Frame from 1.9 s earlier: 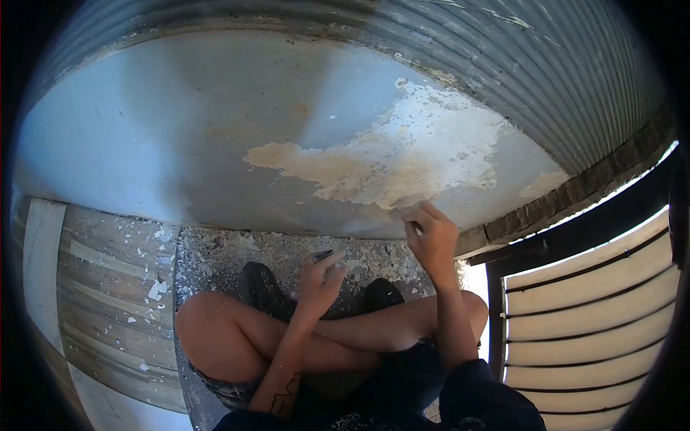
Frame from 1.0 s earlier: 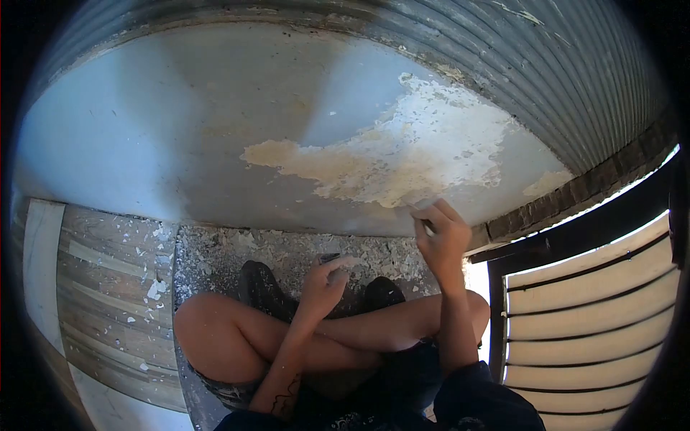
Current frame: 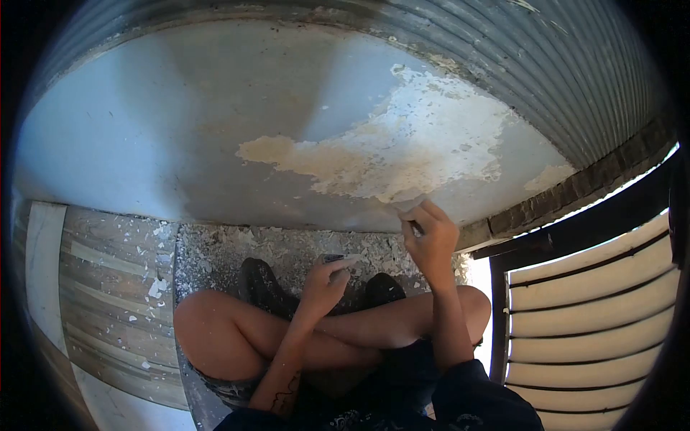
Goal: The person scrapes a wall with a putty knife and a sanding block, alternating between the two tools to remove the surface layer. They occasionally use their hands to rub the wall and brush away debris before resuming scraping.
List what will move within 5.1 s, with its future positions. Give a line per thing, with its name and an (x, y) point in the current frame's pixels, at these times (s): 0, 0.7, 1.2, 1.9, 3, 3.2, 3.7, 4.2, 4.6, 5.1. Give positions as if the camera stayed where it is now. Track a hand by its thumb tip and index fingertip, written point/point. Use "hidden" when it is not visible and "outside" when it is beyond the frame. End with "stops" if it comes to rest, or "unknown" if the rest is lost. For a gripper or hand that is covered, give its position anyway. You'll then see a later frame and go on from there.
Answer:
metal putty knife blade: (410, 219) (405, 215) (406, 212) (421, 213) (423, 216) (420, 217) (417, 215) (392, 182) (413, 189) (412, 179)
left hand: (346, 271)/(354, 259) (349, 275)/(359, 266) (349, 273)/(358, 266) (347, 273)/(356, 266) (342, 274)/(331, 239) (344, 278)/(326, 239) (346, 277)/(327, 239) (343, 275)/(330, 244) (337, 265)/(325, 239) (347, 271)/(331, 243)
right hand: (408, 218)/(405, 218) (406, 218)/(404, 215) (411, 215)/(411, 214) (415, 213)/(413, 210) (420, 215)/(422, 214) (417, 216)/(418, 214) (415, 216)/(415, 214) (397, 179)/(395, 180) (402, 183)/(401, 181) (402, 176)/(404, 174)

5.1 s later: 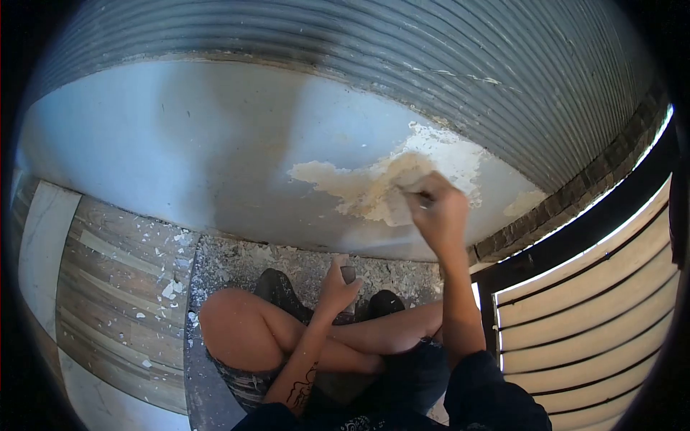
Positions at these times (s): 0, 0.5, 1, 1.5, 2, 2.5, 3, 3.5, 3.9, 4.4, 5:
metal putty knife blade: (418, 195) (425, 171) (418, 168) (433, 171) (426, 175) (424, 171) (448, 169) (437, 171) (374, 233) (388, 282) (381, 259)
left hand: (359, 280)/(345, 257) (358, 275)/(345, 254) (358, 274)/(345, 252) (359, 275)/(346, 252) (360, 275)/(347, 254) (349, 266)/(347, 252) (349, 265)/(348, 252) (347, 266)/(351, 253) (341, 266)/(346, 260) (358, 285)/(348, 279) (357, 268)/(354, 260)
right hand: (411, 194)/(413, 192) (418, 165)/(426, 167) (412, 166)/(425, 166) (420, 164)/(436, 170) (417, 168)/(431, 170) (411, 166)/(426, 170) (433, 162)/(442, 166) (431, 162)/(441, 165) (369, 232)/(380, 231) (376, 274)/(378, 272) (376, 261)/(377, 254)

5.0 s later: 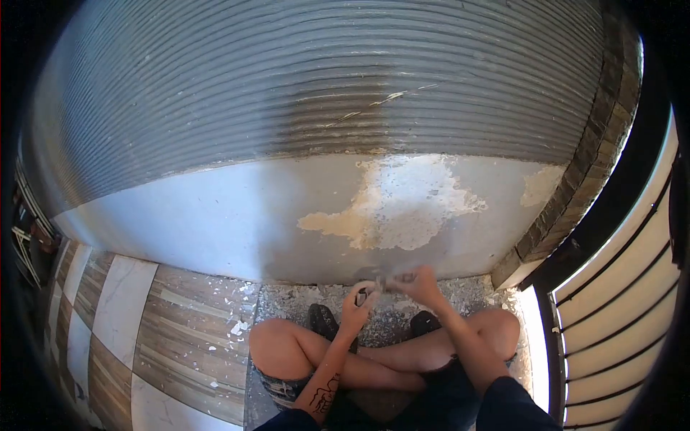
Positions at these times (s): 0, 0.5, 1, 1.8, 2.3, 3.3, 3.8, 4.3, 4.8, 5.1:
metal putty knife blade: (396, 281) (396, 186) (391, 183) (365, 200) (358, 212) (385, 191) (381, 192) (386, 189) (390, 193) (380, 193)
left hand: (375, 293)/(374, 286) (365, 284)/(371, 280) (366, 281)/(372, 280) (371, 285)/(376, 284) stops
right hand: (390, 284)/(393, 278) (383, 188)/(382, 178) (386, 186)/(385, 178) (360, 197)/(359, 195) (353, 214)/(354, 207) (379, 191)/(385, 188) (377, 189)/(380, 185) (381, 187)/(384, 183) (382, 191)/(389, 188) (374, 191)/(375, 188)

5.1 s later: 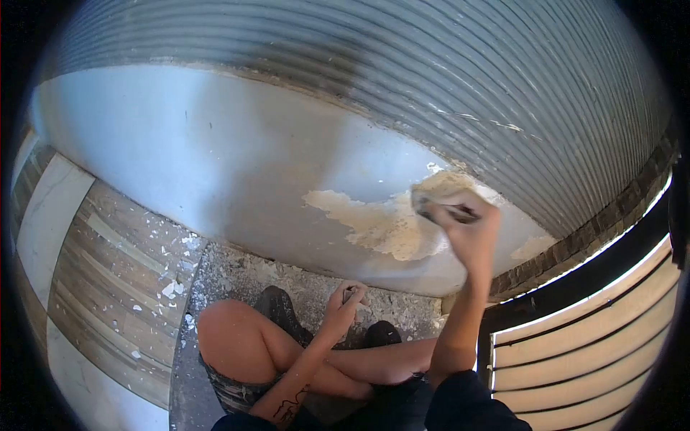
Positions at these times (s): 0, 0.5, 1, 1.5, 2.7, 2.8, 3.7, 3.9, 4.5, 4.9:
metal putty knife blade: (443, 209) (464, 207) (468, 215) (436, 221) (440, 220) (427, 214) (354, 262) (350, 265) (358, 230) (351, 232)
folded sandpaper block: (349, 295) (349, 295) (349, 295) (350, 293) (353, 296) (353, 296) (326, 281) (324, 280) (321, 241) (333, 257)
left hand: (361, 290)/(363, 289) (361, 288)/(363, 289) (361, 289)/(363, 290) (362, 289)/(363, 288) (364, 291)/(366, 291) (364, 291)/(366, 291) (337, 271)/(339, 267) (334, 265)/(336, 266) (337, 233)/(333, 224) (339, 252)/(336, 224)
right hand: (437, 203)/(439, 201) (458, 204)/(463, 201) (460, 209)/(468, 208) (424, 216)/(433, 216) (425, 216)/(433, 219) (413, 208)/(417, 206) (363, 264)/(365, 257) (350, 272)/(350, 257) (360, 237)/(363, 235) (352, 242)/(358, 241)

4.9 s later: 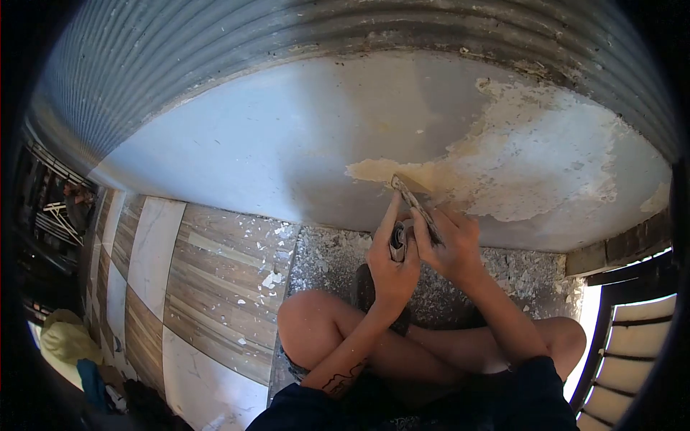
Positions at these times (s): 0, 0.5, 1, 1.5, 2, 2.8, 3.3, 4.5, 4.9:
metal putty knife blade: (415, 206) (395, 200) (417, 215) (413, 215) (380, 194) (410, 211) (403, 209) (391, 198) (372, 187)
folded sandpaper block: (399, 240) (383, 235) (395, 248) (394, 246) (369, 234) (396, 238) (399, 253) (363, 223) (352, 213)
left hand: (408, 231)/(396, 197) (395, 220)/(377, 187) (404, 233)/(397, 198) (401, 232)/(397, 198) (379, 222)/(366, 185) (400, 210)/(412, 220) (393, 208)/(407, 209) (379, 199)/(381, 196) (363, 191)/(368, 188)
right hand: (418, 218)/(426, 217) (399, 207)/(402, 200) (418, 221)/(420, 212) (413, 221)/(420, 218) (384, 208)/(389, 202) (413, 223)/(423, 226) (405, 217)/(415, 221) (394, 204)/(400, 198) (369, 188)/(379, 186)

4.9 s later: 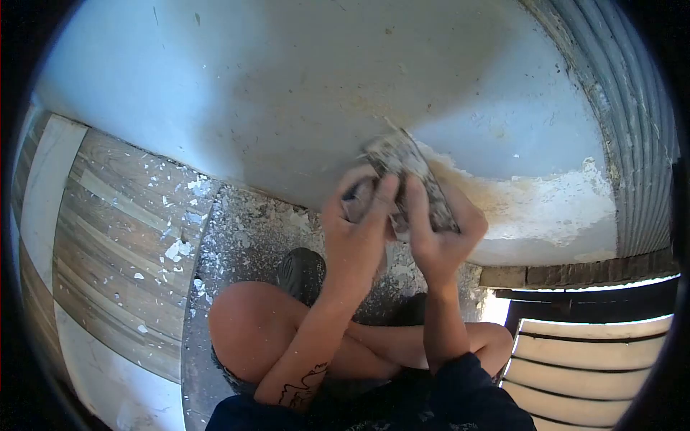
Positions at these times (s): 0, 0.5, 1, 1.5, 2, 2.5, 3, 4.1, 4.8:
metal putty knife blade: (413, 180) (428, 197) (421, 194) (425, 194) (373, 156) (374, 170) (348, 151) (383, 184) (389, 153)
folded sandpaper block: (361, 201) (379, 215) (375, 216) (384, 220) (347, 218) (344, 220) (323, 215) (317, 205) (297, 201)
left hand: (394, 180)/(390, 174) (411, 198)/(406, 196) (402, 194)/(398, 191) (398, 187)/(396, 186) (369, 163)/(374, 161) (367, 176)/(373, 169) (322, 158)/(336, 154) (336, 182)/(343, 182) (326, 184)/(325, 170)
right hand: (411, 181)/(420, 182) (429, 208)/(437, 209) (421, 199)/(426, 208) (424, 195)/(427, 209) (381, 166)/(391, 170) (366, 172)/(375, 179) (351, 158)/(360, 160) (408, 244)/(383, 213) (409, 199)/(398, 175)

